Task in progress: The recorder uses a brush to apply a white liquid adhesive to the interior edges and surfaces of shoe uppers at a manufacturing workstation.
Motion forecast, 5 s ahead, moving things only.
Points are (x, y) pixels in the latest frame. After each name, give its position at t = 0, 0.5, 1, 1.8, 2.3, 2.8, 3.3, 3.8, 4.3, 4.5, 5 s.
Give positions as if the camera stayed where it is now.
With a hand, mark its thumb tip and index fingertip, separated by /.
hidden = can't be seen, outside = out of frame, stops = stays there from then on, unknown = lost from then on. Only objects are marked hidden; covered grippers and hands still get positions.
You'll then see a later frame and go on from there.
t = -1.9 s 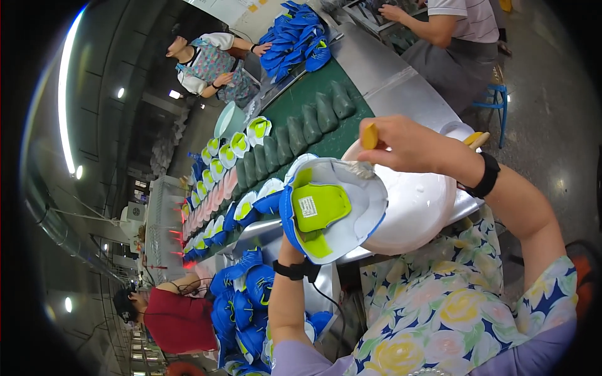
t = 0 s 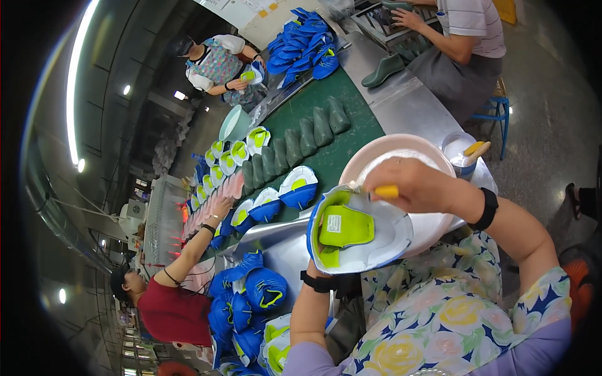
yellow-handled glue brush: (374, 193) (387, 162) (434, 191) (381, 208) (386, 158) (402, 156) (398, 180) (376, 191) (406, 156) (405, 183) (427, 157)
blue shoe upper with lime tongue: (357, 229) (328, 209) (322, 169) (303, 176) stops
blue shoe upper with lime tongue: hidden hidden (255, 284) (303, 245) (336, 228) (346, 193) (332, 194) (386, 232) (376, 219) (366, 214) (315, 173)
left hand: (319, 216)/(335, 197) (307, 210)/(309, 196) (323, 183)/(310, 178) (290, 255)/(292, 241) (300, 211)/(310, 195) (316, 201)/(320, 175) (308, 202)/(300, 186) (338, 200)/(350, 184) (343, 201)/(355, 188) (337, 201)/(347, 187) (311, 189)/(308, 180)
right hand: (379, 196)/(376, 187) (386, 171)/(393, 163) (436, 191)/(438, 188) (381, 215)/(385, 209) (386, 168)/(389, 156) (394, 155)/(406, 157) (391, 177)/(398, 180) (379, 208)/(379, 194) (405, 174)/(410, 164) (404, 190)/(400, 178) (427, 158)/(430, 157)

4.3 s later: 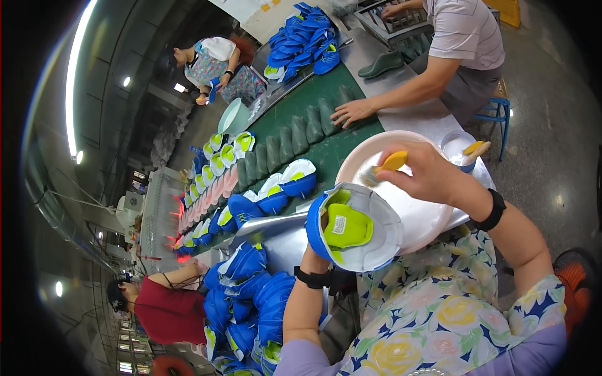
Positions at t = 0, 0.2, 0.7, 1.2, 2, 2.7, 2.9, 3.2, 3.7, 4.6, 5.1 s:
yellow-handled glue brush: (386, 166) (383, 194) (409, 167) (436, 196) (443, 198) (439, 191) (441, 186) (402, 188) (413, 141) (409, 160) (419, 155)
blue shoe upper with lime tongue: (354, 227) (345, 222) (301, 176) (306, 158) stops
blue shoe upper with lime tongue: (245, 211) (245, 211) (245, 211) (245, 211) (242, 212) (292, 205) (329, 220) (330, 222) (336, 197) (357, 161) (352, 183)
left hand: (325, 207)/(338, 194) (319, 207)/(330, 192) (298, 191)/(296, 182) (269, 191)/(265, 187) (254, 216)/(251, 218) (283, 239)/(282, 221) (322, 250)/(328, 233) (321, 236)/(330, 224) (296, 184)/(299, 167) (358, 174)/(352, 154) (325, 188)/(321, 169)
right hand: (384, 185)/(390, 174) (381, 202)/(377, 189) (409, 169)/(412, 167) (442, 198)/(442, 193) (451, 199)/(450, 192) (445, 191)/(443, 185) (444, 185)/(443, 180) (402, 194)/(406, 189) (413, 151)/(417, 142) (403, 152)/(412, 163) (416, 163)/(419, 154)

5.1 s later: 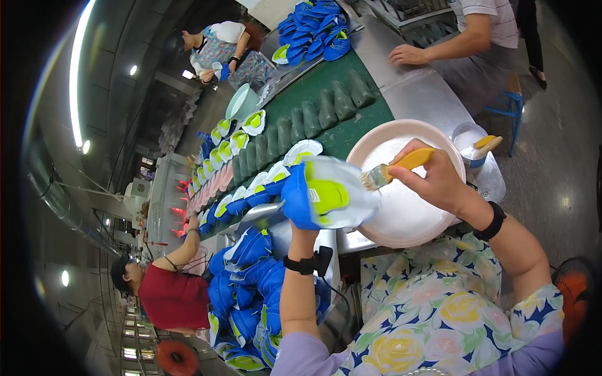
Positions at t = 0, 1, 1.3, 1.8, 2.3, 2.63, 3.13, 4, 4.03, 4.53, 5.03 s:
yellow-handled glue brush: (397, 167) (381, 172) (392, 168) (397, 161) (419, 156) (433, 195) (439, 192) (436, 191) (433, 191) (388, 204) (388, 144)
blue shoe upper with lime tongue: (327, 194) (361, 216) (367, 224) (353, 213) (319, 171) (315, 152) (313, 160) stops
blue shoe upper with lime tongue: hidden hidden hidden hidden hidden hidden hidden hidden hidden (248, 237) (352, 201)
left hand: (312, 190)/(310, 171) (343, 194)/(368, 188) (344, 197)/(363, 186) (334, 197)/(342, 186) (316, 185)/(315, 175) (322, 167)/(315, 159) (280, 247)/(258, 227) (305, 247)/(316, 234) (306, 250)/(317, 239) (232, 245)/(234, 234) (330, 177)/(339, 165)
right hand: (392, 175)/(397, 166) (378, 182)/(383, 173) (391, 176)/(398, 167) (391, 174)/(400, 166) (412, 155)/(424, 159) (432, 196)/(439, 195) (440, 189)/(442, 187) (434, 189)/(439, 187) (431, 191)/(435, 188) (390, 215)/(393, 206) (388, 152)/(394, 142)

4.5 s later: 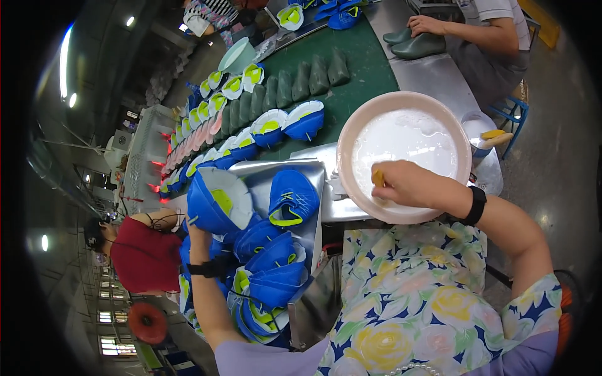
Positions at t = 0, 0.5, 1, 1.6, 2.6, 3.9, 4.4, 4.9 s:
yellow-handled glue brush: (379, 181) (397, 114) (413, 125) (410, 133) (403, 157) (434, 161) (414, 178) (382, 106)
blue shoe upper with lime tongue: (219, 200) (338, 173) (336, 143) (343, 168) (361, 181) (306, 109) stops
blue shoe upper with lime tongue: (293, 196) (293, 196) (293, 196) (293, 196) (293, 196) (293, 196) (270, 183) (347, 166)
left hand: (202, 208)/(205, 196) (320, 143)/(331, 131) (305, 137)/(321, 114) (312, 150)/(322, 134) (330, 147)/(345, 140) (277, 185)/(288, 162) (266, 180)/(265, 168) (302, 151)/(319, 137)
right hand: (380, 193)/(384, 184) (396, 123)/(403, 113) (408, 116)/(415, 129) (404, 145)/(408, 135) (408, 160)/(409, 153) (439, 160)/(439, 159) (415, 186)/(415, 179) (382, 115)/(387, 105)

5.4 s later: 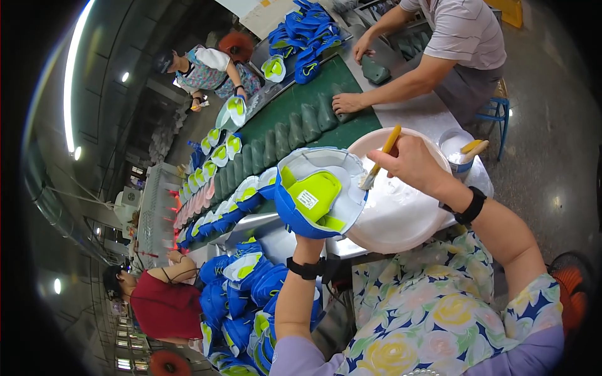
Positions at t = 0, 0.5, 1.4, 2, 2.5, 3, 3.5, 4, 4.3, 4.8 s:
yellow-handled glue brush: (380, 158) (372, 190) (347, 233) (379, 164) (394, 189) (403, 149) (424, 196) (427, 195) (426, 194) (410, 186)
blue shoe upper with lime tongue: (321, 192) (340, 214) (371, 248) (365, 222) (352, 212) (331, 192) (319, 152) (310, 162) stops
blue shoe upper with lime tongue: hidden hidden hidden hidden hidden hidden hidden (291, 297) (284, 284) (302, 246)
right hand: (372, 156)/(386, 163) (363, 186)/(375, 193) (350, 236)/(349, 221) (376, 173)/(383, 160) (395, 188)/(390, 186) (399, 156)/(410, 152) (421, 199)/(426, 197) (429, 190)/(430, 190) (426, 190)/(428, 188) (404, 189)/(409, 187)

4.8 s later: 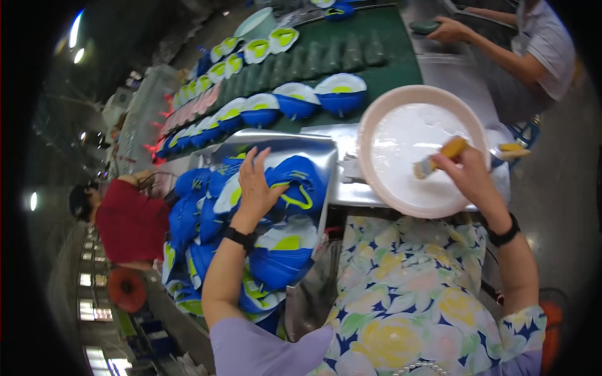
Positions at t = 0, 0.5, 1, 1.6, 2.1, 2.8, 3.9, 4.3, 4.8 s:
yellow-handled glue brush: (440, 158) (438, 150) (425, 102) (435, 124) (431, 134) (443, 120) (466, 150) (455, 167) (457, 165)
blue shoe upper with lime tongue: (295, 183) (219, 155) (358, 161) (371, 125) (345, 132) (428, 176) (349, 90) (362, 92) (355, 87)
left hand: (282, 189)/(272, 163) (212, 151)/(218, 136) (326, 117)/(343, 116) (328, 118)/(348, 101) (309, 119)/(321, 106) (372, 140)/(389, 133) (323, 103)/(324, 99) (344, 111)/(336, 99) (312, 198)/(307, 175)
right hand: (433, 159)/(437, 158) (434, 157)/(439, 150) (424, 109)/(430, 102) (430, 117)/(435, 129) (430, 132)/(429, 132) (438, 128)/(445, 122) (464, 148)/(466, 148) (455, 167)/(457, 167) (459, 162)/(459, 163)

